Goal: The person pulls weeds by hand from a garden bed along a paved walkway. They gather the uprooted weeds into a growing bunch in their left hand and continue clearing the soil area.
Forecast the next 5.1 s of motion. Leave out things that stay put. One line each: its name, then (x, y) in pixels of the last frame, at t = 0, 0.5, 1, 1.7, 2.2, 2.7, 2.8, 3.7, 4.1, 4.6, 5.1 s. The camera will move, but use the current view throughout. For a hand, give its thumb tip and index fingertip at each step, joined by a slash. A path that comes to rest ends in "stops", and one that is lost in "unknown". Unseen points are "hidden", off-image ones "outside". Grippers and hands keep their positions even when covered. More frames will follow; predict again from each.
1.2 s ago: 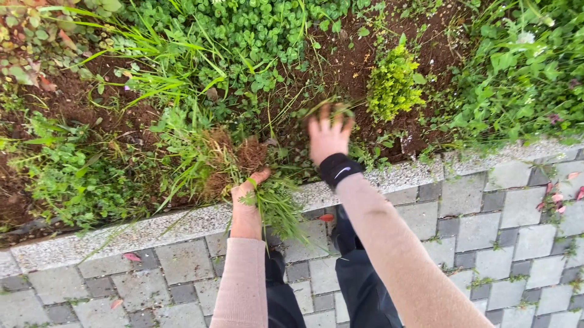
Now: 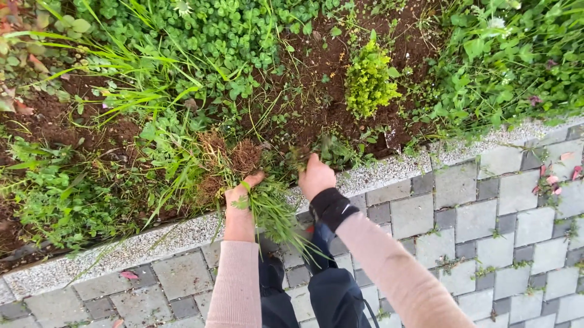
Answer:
bunch of grassy weeds with soil-covered roots: (237, 180) (242, 181) (243, 187) (238, 185) (245, 185) (230, 192) (225, 190) (243, 195) (246, 190) (251, 188) (246, 189)
small tuft of leafy weeds: (299, 159) (321, 133) (326, 150) (332, 155) (337, 152) (311, 167) (312, 164) (345, 158) (341, 156) (347, 157) (332, 153)
left hand: (259, 180)/(255, 182) (268, 177)/(252, 185) (264, 187)/(259, 189) (257, 187)/(251, 192) (262, 192)/(253, 197) (254, 193)/(245, 194) (251, 193)/(241, 193) (262, 196)/(254, 198) (275, 192)/(255, 196) (269, 195)/(259, 199) (268, 193)/(258, 196)
right hand: (302, 174)/(311, 165) (326, 143)/(326, 130) (321, 157)/(329, 145) (329, 164)/(338, 146) (340, 158)/(346, 146) (305, 176)/(310, 167) (311, 177)/(317, 166) (349, 162)/(361, 158) (352, 162)/(354, 165) (344, 165)/(354, 165) (346, 159)/(347, 141)

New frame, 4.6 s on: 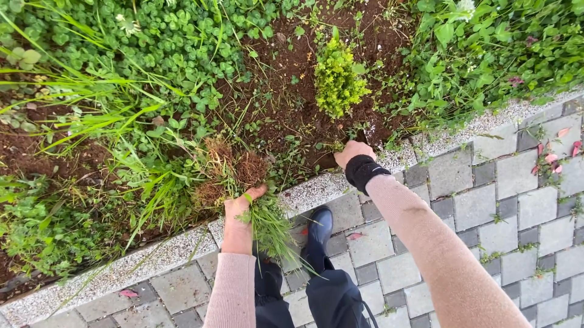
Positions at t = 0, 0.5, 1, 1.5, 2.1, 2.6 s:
small tuft of leafy weeds: (337, 148) (321, 145) (326, 138) (340, 132) (330, 142) (356, 137)
left hand: (257, 193)/(249, 198) (256, 192)/(248, 195) (256, 194)/(247, 199) (257, 192)/(250, 194) (264, 190)/(252, 186) (273, 186)/(237, 195)
right hand: (334, 156)/(345, 156) (335, 150)/(335, 132) (337, 130)/(339, 128) (338, 144)/(345, 138) (336, 146)/(341, 144) (344, 137)/(367, 143)

